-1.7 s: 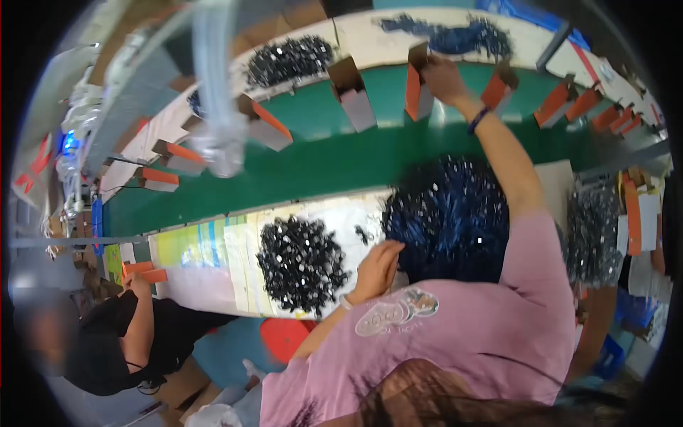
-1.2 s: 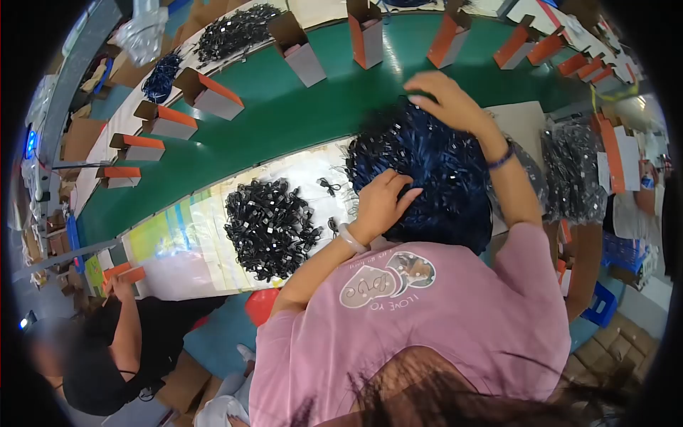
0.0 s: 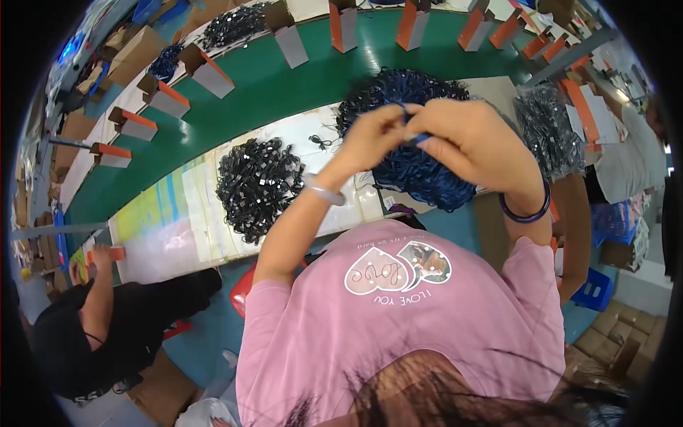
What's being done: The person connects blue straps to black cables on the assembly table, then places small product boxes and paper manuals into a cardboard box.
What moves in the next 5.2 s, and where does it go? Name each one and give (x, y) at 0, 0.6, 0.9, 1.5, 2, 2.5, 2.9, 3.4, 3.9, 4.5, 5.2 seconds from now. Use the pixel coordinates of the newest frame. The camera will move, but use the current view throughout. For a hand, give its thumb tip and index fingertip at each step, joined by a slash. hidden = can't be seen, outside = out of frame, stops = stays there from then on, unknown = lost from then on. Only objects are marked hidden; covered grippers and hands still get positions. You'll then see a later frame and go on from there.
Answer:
blue strap: (411, 126) (435, 167) (383, 164) (351, 172) (344, 167) (334, 184) (337, 163) (342, 116) (377, 2) hidden hidden
short black cable: hidden (314, 181) (314, 181) (314, 181) (320, 179) (324, 178) (333, 163) (337, 112) hidden hidden hidden
left hand: (410, 132)/(415, 120) (432, 176)/(428, 168) (361, 108)/(363, 103) (370, 205)/(370, 199) (332, 154)/(327, 152) (320, 180)/(321, 174) (332, 166)/(331, 161) (338, 132)/(340, 114) (334, 135)/(338, 125) (386, 124)/(386, 113) (380, 82)/(378, 77)
right hand: (427, 146)/(414, 132) (448, 165)/(419, 93) (387, 201)/(363, 177) (354, 147)/(335, 128) (342, 180)/(338, 177) (346, 189)/(352, 188) (340, 169)/(350, 166) (343, 113)/(337, 123) (380, 5)/outside (409, 59)/(402, 48) (422, 119)/(414, 110)

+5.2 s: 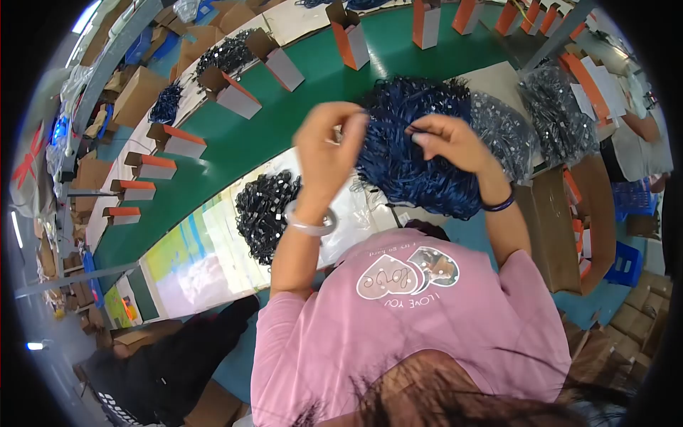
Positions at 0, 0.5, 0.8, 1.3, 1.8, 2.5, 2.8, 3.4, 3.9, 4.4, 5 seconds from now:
blue strap: (386, 122) (382, 202) (363, 182) (335, 169) (307, 168) (344, 182) (343, 154) (400, 30) (386, 12) hidden hidden
short black cable: (327, 168) (327, 168) (327, 168) (328, 174) (292, 163) (337, 184) (335, 163) hidden hidden hidden hidden
left hand: (362, 120)/(359, 114) (415, 221)/(409, 210) (367, 211)/(363, 213) (321, 174)/(321, 165) (298, 163)/(295, 162) (342, 189)/(336, 184) (342, 162)/(334, 157) (348, 177)/(351, 166) (350, 172)/(354, 162) (381, 166)/(383, 155) (394, 163)/(397, 157)
right hand: (418, 142)/(409, 133) (347, 169)/(319, 153) (357, 160)/(344, 143) (345, 160)/(355, 160) (321, 170)/(329, 169) (357, 181)/(361, 182) (353, 162)/(342, 153) (394, 35)/(393, 30) (387, 14)/(387, 9) (406, 40)/(401, 33) (426, 173)/(425, 148)

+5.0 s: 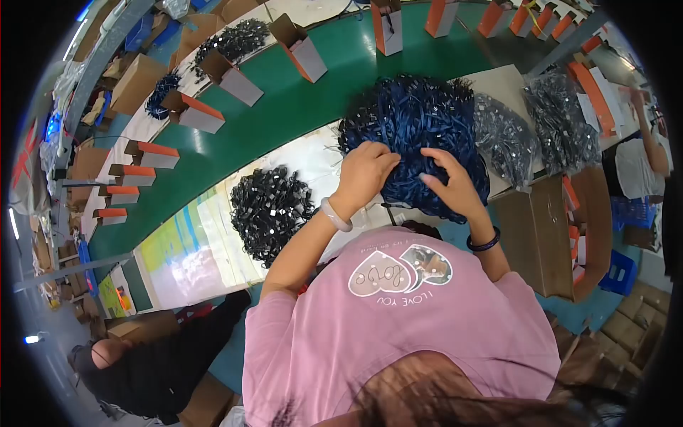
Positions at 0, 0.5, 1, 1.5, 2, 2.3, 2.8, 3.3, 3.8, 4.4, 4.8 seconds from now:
blue strap: hidden (384, 178) (324, 222) (337, 267) (313, 225) (306, 213) (316, 212) (345, 139) (420, 15) outside hidden
short black cable: hidden hidden hidden hidden hidden (304, 225) (322, 217) (374, 106) (417, 22) hidden hidden
left hand: (393, 165)/(396, 159) (385, 206)/(388, 168) (328, 232)/(325, 224) (352, 261)/(355, 238) (298, 228)/(301, 222) (295, 224)/(294, 217) (315, 216)/(311, 212) (350, 158)/(342, 137) (351, 51)/(356, 37) (339, 19)/(339, 19) (331, 21)/(336, 22)
right hand: (425, 177)/(426, 151) (394, 177)/(367, 154) (383, 227)/(357, 159) (320, 259)/(299, 249) (326, 229)/(332, 224) (314, 209)/(321, 208) (327, 213)/(322, 209) (352, 138)/(344, 142) (417, 18)/(414, 17) (411, 2)/outside (412, 4)/outside

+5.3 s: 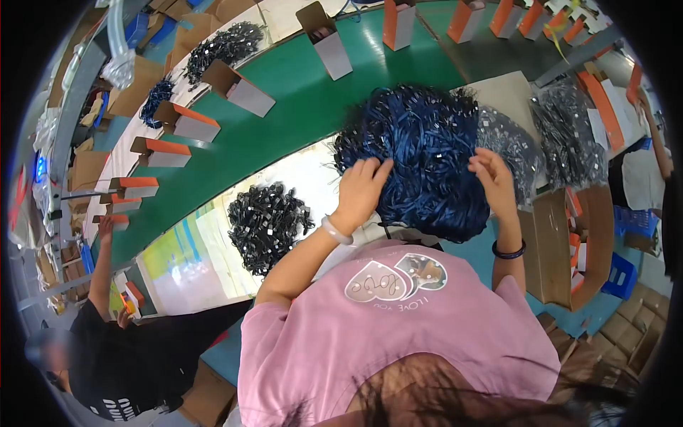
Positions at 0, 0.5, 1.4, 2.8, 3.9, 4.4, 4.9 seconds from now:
blue strap: hidden (413, 191) (362, 242) (351, 174) (439, 2) hidden hidden
left hand: (379, 179)/(387, 164) (400, 193)/(396, 188) (350, 236)/(350, 226) (349, 188)/(345, 181) (362, 169)/(367, 157) (398, 129)/(398, 120) (392, 132)/(393, 125)
right hand: (476, 163)/(475, 149) (410, 200)/(410, 167) (358, 254)/(352, 249) (358, 173)/(357, 170) (424, 5)/(439, 8) (447, 97)/(443, 90) (431, 162)/(427, 120)

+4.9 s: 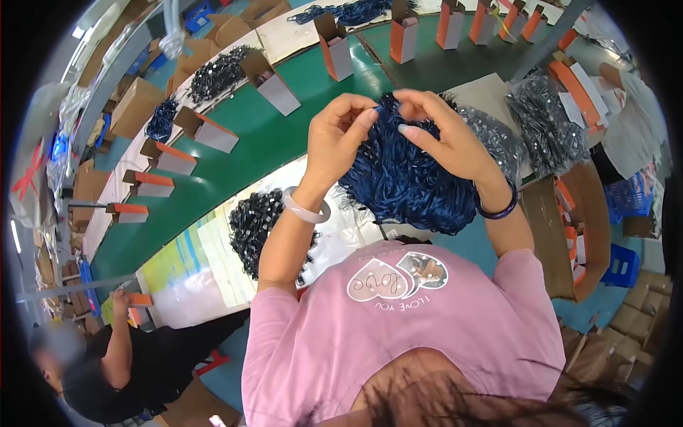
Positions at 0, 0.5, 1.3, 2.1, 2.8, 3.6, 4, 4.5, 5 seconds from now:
blue strap: (386, 109) (343, 195) (318, 237) (314, 223) (362, 161) (428, 11) hidden hidden hidden
short black cable: hidden hidden hidden (315, 215) (359, 164) hidden hidden hidden hidden
left hand: (372, 111)/(373, 106) (391, 219)/(391, 174) (298, 238)/(296, 234) (313, 228)/(312, 226) (355, 190)/(354, 170) (334, 182)/(342, 168) (345, 196)/(354, 187) (398, 227)/(412, 221) (513, 216)/(522, 210)
right hand: (406, 132)/(400, 99) (345, 210)/(318, 179) (334, 238)/(341, 247) (336, 226)/(331, 222) (369, 149)/(362, 151) (430, 20)/(427, 18) (433, 32)/(433, 24) (388, 51)/(393, 48) (583, 136)/(581, 133)

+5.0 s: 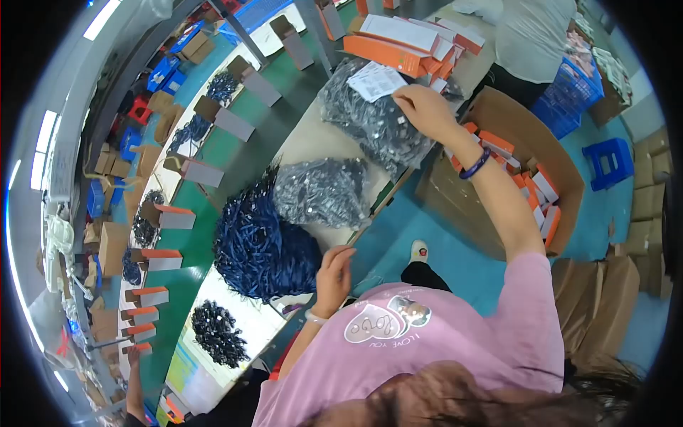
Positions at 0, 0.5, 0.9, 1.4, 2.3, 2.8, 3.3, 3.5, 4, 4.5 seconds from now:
white paper manual: (382, 82) (382, 82) (384, 82) (475, 146) (520, 200) (552, 168) (555, 148) hidden hidden hidden
orange and white product box: hidden hidden hidden hidden (488, 186) (506, 162) (521, 160) (513, 144) (502, 138) (495, 102)
left hand: (346, 262)/(352, 251) (405, 210)/(411, 201) (401, 183)/(407, 176) (436, 183)/(441, 178) (471, 187)/(472, 185) (498, 168)/(493, 152) (505, 167)/(511, 143) (501, 163)/(508, 138) (504, 166)/(487, 140) (500, 112)/(485, 100)
right hand: (396, 102)/(395, 99) (399, 96)/(388, 84) (403, 103)/(401, 92) (477, 149)/(476, 144) (522, 206)/(520, 204) (555, 180)/(552, 171) (559, 142)/(549, 152) (536, 138)/(533, 148) (517, 141)/(510, 126) (501, 131)/(512, 102)

